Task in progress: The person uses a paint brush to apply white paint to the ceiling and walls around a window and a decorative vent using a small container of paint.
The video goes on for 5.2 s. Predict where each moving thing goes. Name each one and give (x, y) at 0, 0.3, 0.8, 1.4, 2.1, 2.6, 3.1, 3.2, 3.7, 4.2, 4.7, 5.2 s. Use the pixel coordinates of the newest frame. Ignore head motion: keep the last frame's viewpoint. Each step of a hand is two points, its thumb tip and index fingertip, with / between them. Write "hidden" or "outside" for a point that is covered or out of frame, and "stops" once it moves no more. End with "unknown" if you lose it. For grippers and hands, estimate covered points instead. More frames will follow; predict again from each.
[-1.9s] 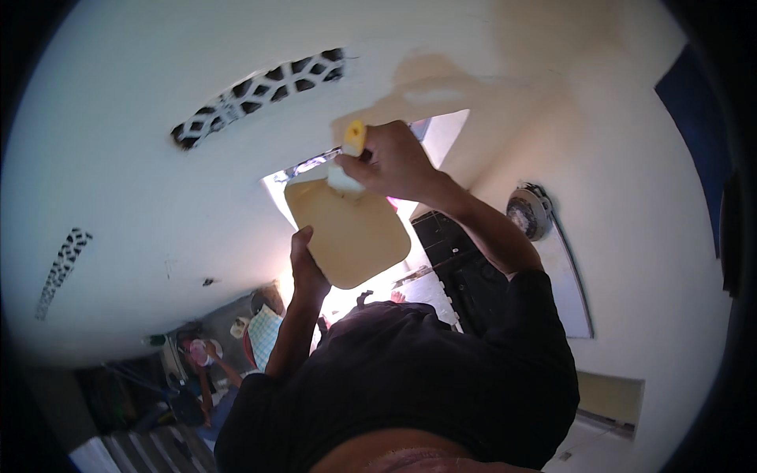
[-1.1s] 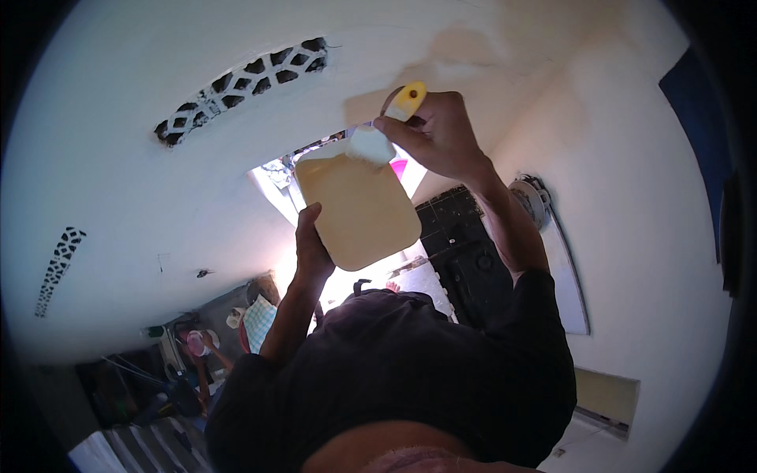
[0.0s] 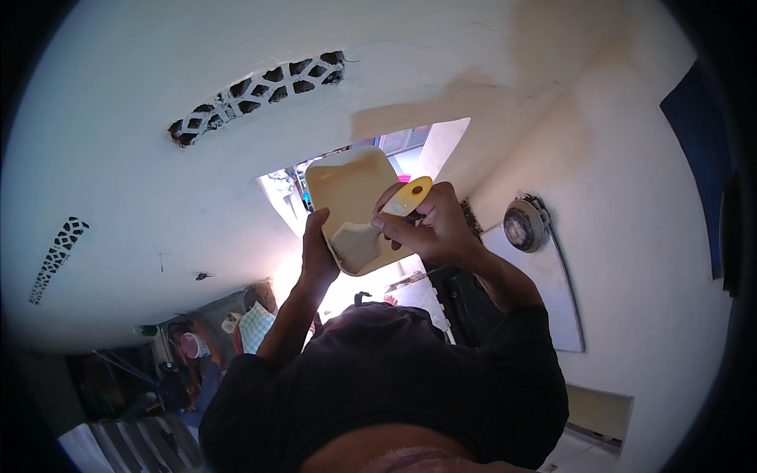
rectangular plastic paint container: (358, 207) (366, 217) (372, 221) (365, 210) (375, 222) (373, 216) (381, 228) (379, 226) (367, 206) (359, 212) (338, 210) (323, 217)
yellow-handled paint brush: (381, 223) (416, 184) (394, 158) (410, 205) (418, 178) (415, 220) (409, 170) (410, 172) (404, 226) (495, 74) (537, 75) (421, 52)
left hand: (323, 210)/(349, 202) (325, 215)/(352, 207) (332, 214)/(359, 213) (323, 208)/(352, 200) (334, 217)/(361, 212) (333, 215)/(361, 208) (339, 218)/(366, 215) (339, 216)/(365, 213) (330, 205)/(356, 197) (323, 212)/(343, 200) (300, 214)/(322, 199) (286, 226)/(307, 208)
right hand: (382, 220)/(385, 216) (419, 175)/(418, 175) (397, 170)/(401, 154) (411, 202)/(410, 199) (418, 190)/(420, 179) (413, 222)/(416, 213) (414, 179)/(414, 165) (417, 181)/(417, 166) (405, 230)/(406, 221) (512, 84)/(507, 77) (536, 73)/(535, 70) (430, 60)/(433, 52)

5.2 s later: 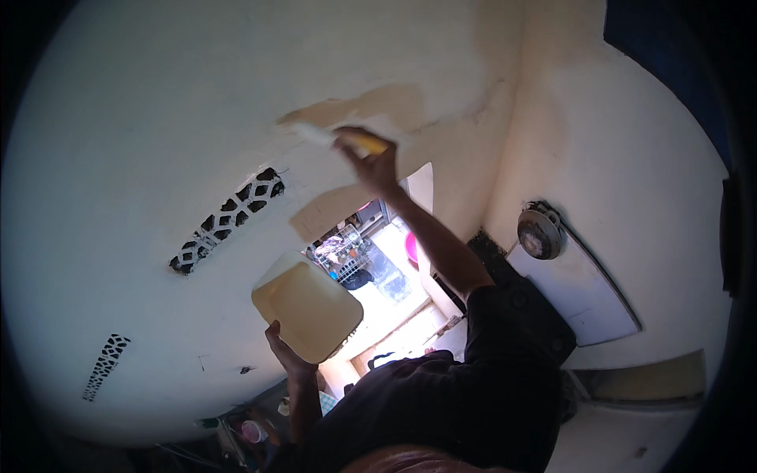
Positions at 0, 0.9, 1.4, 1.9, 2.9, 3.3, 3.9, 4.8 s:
rectangular plastic paint container: (306, 307) (306, 312) (310, 306) (318, 293) (321, 287) (314, 287) (323, 301) (325, 313)
yellow-handled paint brush: (332, 138) (300, 149) (401, 80) (438, 66) (469, 38) (363, 72) (441, 101) (297, 273)
left hand: (277, 322)/(293, 303) (276, 327)/(292, 306) (278, 322)/(294, 301) (285, 305)/(301, 283) (287, 302)/(305, 282) (285, 307)/(299, 289) (292, 311)/(308, 298) (293, 320)/(313, 306)
right hand: (343, 141)/(344, 131) (310, 150)/(311, 141) (394, 86)/(401, 79) (444, 66)/(445, 66) (461, 38)/(465, 40) (372, 73)/(374, 68) (451, 93)/(448, 92) (291, 271)/(304, 266)

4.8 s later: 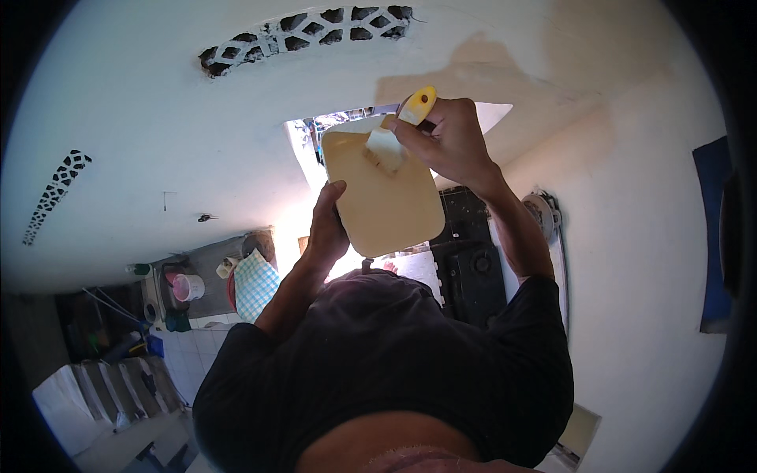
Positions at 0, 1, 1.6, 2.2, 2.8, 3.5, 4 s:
rectangular plastic paint container: (382, 189) (383, 184) (375, 173) (380, 182) (388, 187) (387, 170) (388, 194)
yellow-handled paint brush: (396, 130) (437, 126) (427, 168) (415, 120) (382, 128) (440, 195) (413, 129)
left hand: (340, 182)/(367, 175) (338, 180)/(365, 172) (331, 173)/(359, 161) (335, 181)/(360, 170) (344, 183)/(367, 173) (352, 177)/(370, 162) (346, 198)/(367, 184)
right hand: (395, 125)/(406, 128) (435, 125)/(437, 119) (439, 149)/(434, 147) (406, 111)/(417, 102) (389, 143)/(387, 124) (441, 193)/(439, 187) (416, 139)/(413, 125)

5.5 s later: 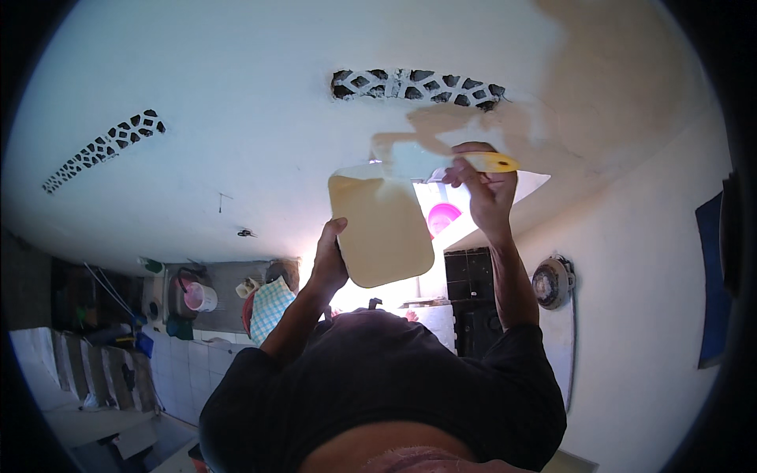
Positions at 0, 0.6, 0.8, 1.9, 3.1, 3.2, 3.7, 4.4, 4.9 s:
rectangular plastic paint container: (381, 226) (300, 232) (297, 231) (297, 231) (299, 224) (301, 224) (290, 227) (319, 227) (331, 228)
yellow-handled paint brush: (447, 160) (398, 142) (471, 154) (405, 138) (462, 152) (500, 162) (346, 150) (388, 141) (519, 152)
left hand: (343, 221)/(370, 217) (260, 240)/(283, 224) (254, 239)/(278, 222) (259, 234)/(285, 219) (259, 227)/(282, 215) (261, 229)/(284, 216) (263, 235)/(278, 222) (284, 228)/(303, 222) (297, 230)/(318, 219)
right hand: (457, 162)/(455, 153) (399, 149)/(404, 140) (466, 161)/(472, 155) (394, 145)/(405, 135) (458, 154)/(463, 150) (499, 164)/(502, 162) (343, 163)/(350, 151) (386, 151)/(395, 140) (514, 154)/(521, 152)

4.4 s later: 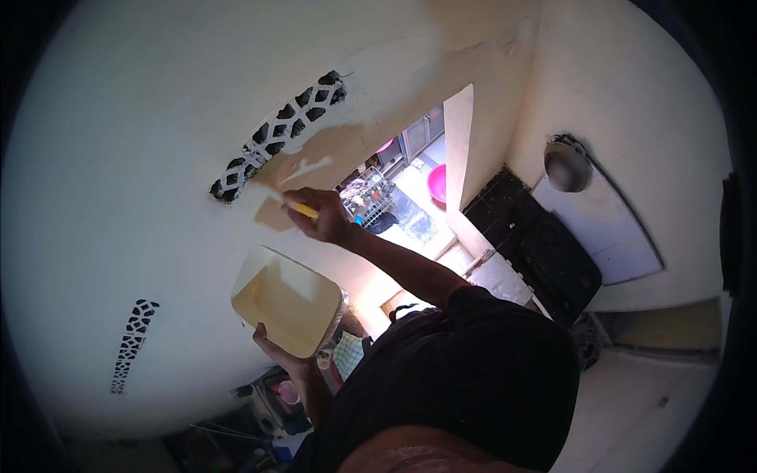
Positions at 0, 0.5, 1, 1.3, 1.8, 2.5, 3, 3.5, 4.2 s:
rectangular plastic paint container: (287, 302) (298, 295) (294, 299) (305, 288) (367, 244) (402, 222) (401, 217) (393, 215) (387, 223)
yellow-handled paint brush: (284, 201) (398, 103) (308, 172) (413, 98) (363, 175) (386, 169) (411, 171) (416, 167) (396, 191)
left hand: (260, 322)/(275, 306) (273, 315)/(286, 294) (267, 321)/(282, 298) (278, 309)/(290, 287) (335, 262)/(350, 246) (370, 238)/(390, 221) (369, 233)/(387, 219) (361, 230)/(382, 211) (358, 234)/(378, 217)
right hand: (289, 209)/(287, 196) (396, 109)/(400, 101) (312, 182)/(312, 170) (413, 99)/(416, 93) (356, 173)/(359, 173) (390, 169)/(386, 164) (408, 165)/(409, 163) (415, 150)/(412, 150) (394, 197)/(402, 191)

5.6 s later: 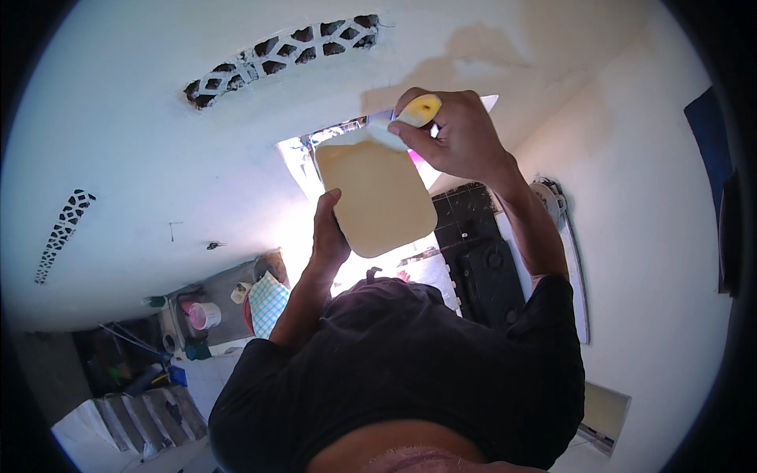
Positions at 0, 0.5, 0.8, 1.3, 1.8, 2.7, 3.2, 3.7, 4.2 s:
rectangular plastic paint container: (375, 193) (369, 191) (365, 177) (385, 186) (387, 192) (336, 190) (320, 190) (331, 190) (336, 183)
yellow-handled paint brush: (401, 123) (407, 139) (392, 196) (440, 126) (402, 126) (520, 53) (483, 50) (461, 49) (554, 54)
left hand: (333, 191)/(358, 183) (328, 188)/(354, 181) (329, 179)/(357, 168) (344, 185)/(367, 177) (346, 187)/(370, 182) (296, 199)/(316, 179) (279, 201)/(302, 181) (289, 201)/(314, 181) (294, 193)/(317, 172)
right hand: (395, 128)/(404, 121) (407, 146)/(412, 137) (394, 199)/(400, 192) (434, 123)/(446, 123) (410, 135)/(411, 121) (513, 57)/(520, 53) (480, 52)/(487, 46) (455, 58)/(464, 50) (555, 56)/(558, 56)

